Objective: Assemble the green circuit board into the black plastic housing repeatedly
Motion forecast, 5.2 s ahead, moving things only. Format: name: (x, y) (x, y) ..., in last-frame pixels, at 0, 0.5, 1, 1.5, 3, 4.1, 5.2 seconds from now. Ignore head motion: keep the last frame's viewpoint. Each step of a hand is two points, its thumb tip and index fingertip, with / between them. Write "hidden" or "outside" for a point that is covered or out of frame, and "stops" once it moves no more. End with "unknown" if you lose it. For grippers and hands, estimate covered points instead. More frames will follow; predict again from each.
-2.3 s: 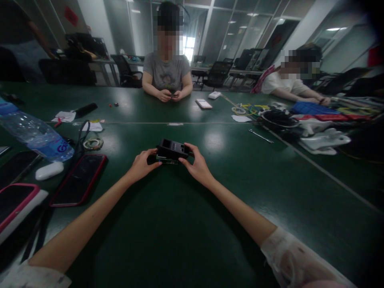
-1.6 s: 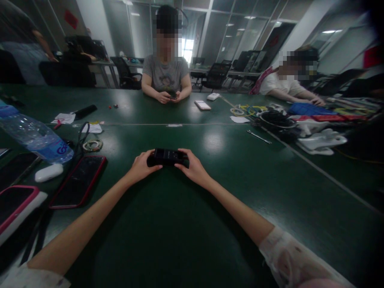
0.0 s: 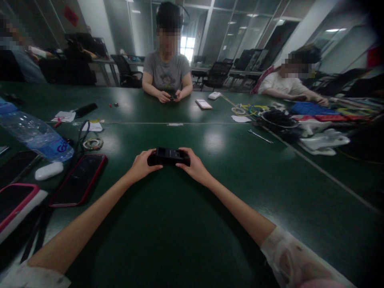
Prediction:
black plastic housing: (171, 156) (171, 156) (173, 151) (190, 144) (189, 147) (173, 150) (171, 156)
right hand: (178, 165)/(179, 149) (178, 165)/(179, 150) (179, 161)/(183, 147) (192, 152)/(200, 143) (190, 154)/(199, 142) (181, 159)/(184, 144) (178, 165)/(178, 150)

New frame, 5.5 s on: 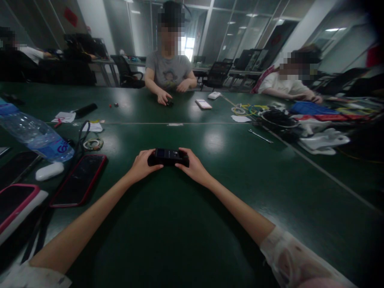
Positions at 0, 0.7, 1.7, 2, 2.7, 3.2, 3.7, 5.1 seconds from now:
black plastic housing: (170, 157) (171, 157) (171, 157) (170, 157) (170, 156) (171, 156) (171, 157) (189, 144)
right hand: (177, 165)/(178, 149) (177, 165)/(178, 150) (177, 165)/(178, 151) (177, 165)/(178, 151) (177, 164)/(179, 151) (177, 164)/(179, 150) (178, 164)/(179, 150) (190, 152)/(198, 144)

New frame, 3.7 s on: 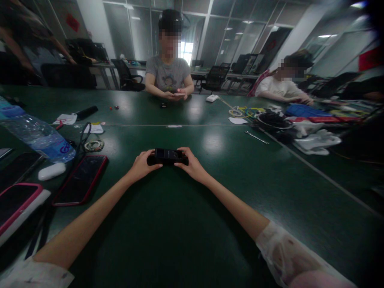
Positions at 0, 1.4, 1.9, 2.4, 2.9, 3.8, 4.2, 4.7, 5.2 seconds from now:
black plastic housing: (170, 157) (187, 145) (186, 148) (186, 148) (178, 145) (171, 154) stops
right hand: (177, 164)/(178, 151) (189, 153)/(196, 145) (189, 153)/(199, 142) (189, 155)/(196, 145) (183, 154)/(189, 142) (178, 162)/(179, 148) (176, 165)/(176, 151) stops

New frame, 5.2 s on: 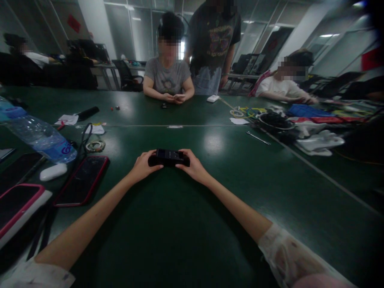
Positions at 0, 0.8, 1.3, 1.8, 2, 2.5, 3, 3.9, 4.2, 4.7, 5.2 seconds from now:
black plastic housing: (171, 158) (171, 157) (172, 156) (183, 144) (185, 146) (185, 150) (185, 149) (173, 154) (171, 154) (170, 157) (170, 158)
right hand: (177, 165)/(179, 152) (178, 165)/(179, 151) (178, 164)/(180, 150) (186, 154)/(193, 145) (187, 154)/(195, 146) (188, 157)/(194, 145) (188, 156)/(193, 145) (179, 162)/(181, 147) (179, 163)/(180, 148) (177, 166)/(178, 150) (178, 167)/(177, 151)

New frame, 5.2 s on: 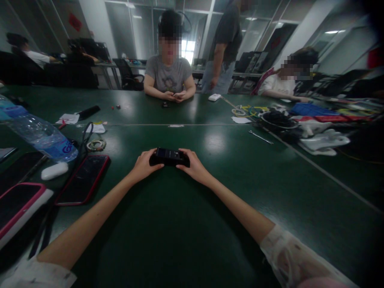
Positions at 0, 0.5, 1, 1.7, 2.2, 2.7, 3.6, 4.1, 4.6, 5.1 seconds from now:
black plastic housing: (172, 157) (172, 156) (172, 156) (173, 153) (189, 145) (187, 148) (186, 150) (177, 148) (173, 154) (172, 157)
right hand: (179, 166)/(179, 150) (179, 165)/(179, 151) (179, 165)/(179, 151) (180, 161)/(182, 147) (190, 151)/(198, 144) (189, 153)/(197, 145) (189, 157)/(194, 148) (183, 158)/(188, 143) (179, 162)/(181, 146) (178, 166)/(180, 149)

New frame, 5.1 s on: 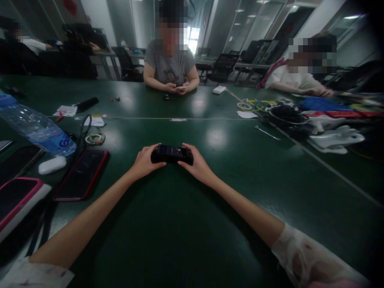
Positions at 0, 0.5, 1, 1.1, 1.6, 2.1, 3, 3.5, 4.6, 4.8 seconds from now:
black plastic housing: (174, 153) (174, 154) (175, 152) (175, 152) (177, 149) (187, 139) (187, 145) (186, 145) (187, 140) (181, 142)
right hand: (180, 163)/(182, 144) (180, 164)/(182, 148) (181, 162)/(184, 148) (181, 162)/(183, 148) (181, 159)/(186, 145) (190, 151)/(199, 140) (194, 148)/(205, 138) (200, 145)/(210, 132) (192, 150)/(198, 138) (189, 152)/(195, 138)

